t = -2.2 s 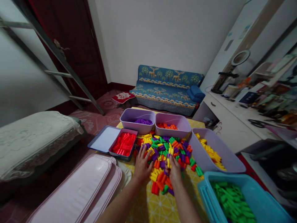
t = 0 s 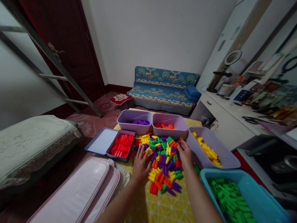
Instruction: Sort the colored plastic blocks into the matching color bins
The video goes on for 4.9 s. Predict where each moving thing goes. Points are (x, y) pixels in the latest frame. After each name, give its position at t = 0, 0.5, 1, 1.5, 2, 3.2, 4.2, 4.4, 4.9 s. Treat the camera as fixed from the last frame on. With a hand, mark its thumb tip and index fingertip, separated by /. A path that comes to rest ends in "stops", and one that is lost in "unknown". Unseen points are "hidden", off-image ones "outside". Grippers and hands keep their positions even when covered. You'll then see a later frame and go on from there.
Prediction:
orange plastic blocks: (174, 144) (169, 147) (171, 150) (168, 140) (171, 126) hidden hidden hidden hidden
right hand: (178, 145)/(180, 141) (167, 147)/(168, 147) (167, 149)/(168, 150) (165, 140)/(169, 147) (169, 130)/(168, 133) (170, 151)/(168, 149) (224, 171)/(216, 161) (231, 177)/(218, 161) (179, 151)/(179, 148)

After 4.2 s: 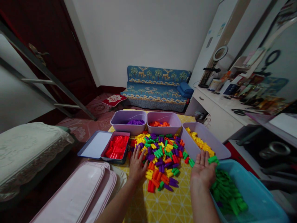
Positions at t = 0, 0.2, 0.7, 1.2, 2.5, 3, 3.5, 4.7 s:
right hand: (216, 162)/(208, 154) (222, 167)/(210, 153) (173, 147)/(173, 144) (149, 145)/(147, 138) (168, 141)/(171, 142) (171, 139)/(168, 136) (170, 143)/(168, 142) (168, 145)/(168, 141)

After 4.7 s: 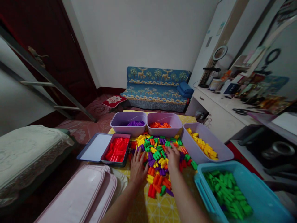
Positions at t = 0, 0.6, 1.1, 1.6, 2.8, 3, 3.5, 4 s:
bunch of green plastic blocks: (157, 155) (157, 155) (157, 155) (157, 155) (157, 155) (157, 155) (160, 152) (208, 151)
right hand: (168, 146)/(169, 142) (209, 158)/(231, 163) unknown

